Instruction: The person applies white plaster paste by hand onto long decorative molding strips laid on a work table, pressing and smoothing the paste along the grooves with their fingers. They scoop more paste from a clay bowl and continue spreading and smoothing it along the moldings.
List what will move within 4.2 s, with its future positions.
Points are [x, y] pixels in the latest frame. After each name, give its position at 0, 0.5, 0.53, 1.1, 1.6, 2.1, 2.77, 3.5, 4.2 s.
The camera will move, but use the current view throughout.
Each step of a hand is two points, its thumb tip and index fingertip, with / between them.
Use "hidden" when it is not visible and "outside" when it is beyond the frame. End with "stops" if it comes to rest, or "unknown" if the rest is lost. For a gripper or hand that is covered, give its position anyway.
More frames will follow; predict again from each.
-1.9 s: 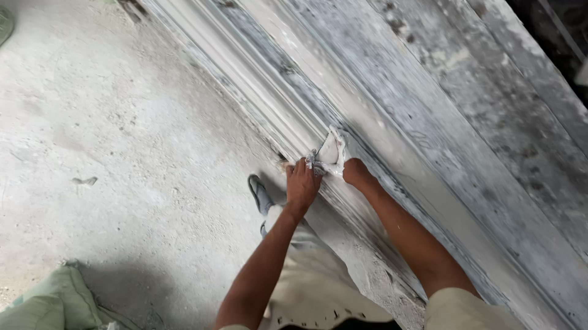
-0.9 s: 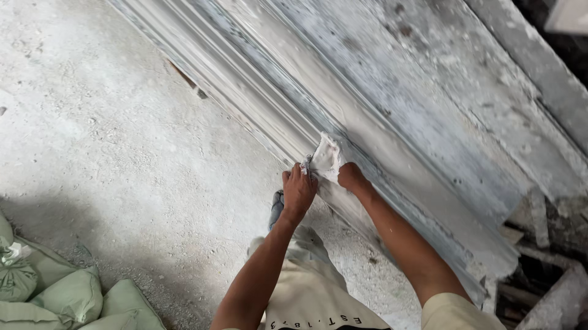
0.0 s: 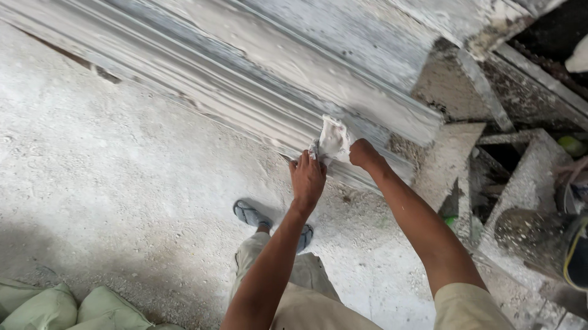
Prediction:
plaster-coated metal profile scraper: [318, 143] [376, 177] [379, 178] [419, 194] [442, 156] [176, 77] outside outside outside
left hand: [324, 164]/[315, 149] [377, 198]/[373, 183] [379, 199]/[375, 185] [415, 217]/[411, 208] [442, 177]/[442, 168] [194, 99]/[192, 89] outside outside outside
right hand: [341, 149]/[334, 117] [382, 176]/[399, 153] [382, 174]/[401, 152] [390, 185]/[399, 174] [460, 166]/[469, 156] [288, 55]/[269, 44] outside outside outside

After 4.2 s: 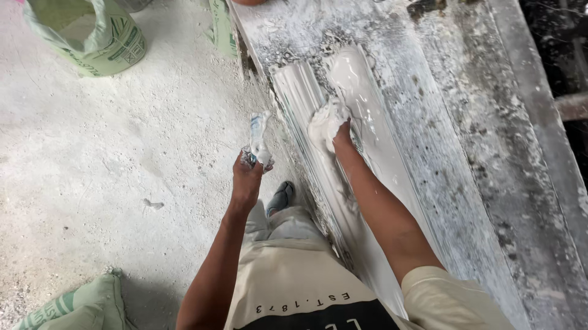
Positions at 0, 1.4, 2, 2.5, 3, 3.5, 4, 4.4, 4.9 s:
plaster-coated metal profile scraper: [256, 140] [286, 82] [297, 86] [296, 93] [295, 93] [296, 95] [311, 130] [328, 168] [361, 247]
left hand: [264, 157]/[263, 149] [283, 96]/[279, 85] [286, 105]/[287, 94] [287, 111]/[284, 104] [285, 109]/[283, 100] [290, 116]/[285, 104] [303, 151]/[301, 134] [319, 191]/[319, 173] [356, 269]/[355, 252]
right hand: [333, 93]/[324, 94] [304, 90]/[309, 81] [305, 92]/[319, 70] [322, 80]/[320, 75] [298, 94]/[315, 69] [296, 101]/[316, 74] [309, 140]/[332, 110] [326, 179]/[349, 151] [359, 255]/[387, 228]

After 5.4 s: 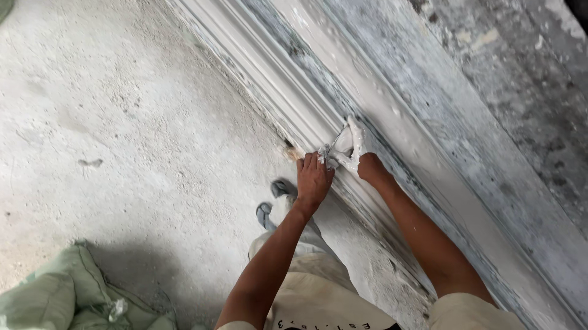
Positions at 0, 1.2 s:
plaster-coated metal profile scraper: [333, 144] [470, 300]
left hand: [334, 168]/[326, 148] [468, 319]/[465, 305]
right hand: [355, 163]/[357, 158] [464, 305]/[486, 280]

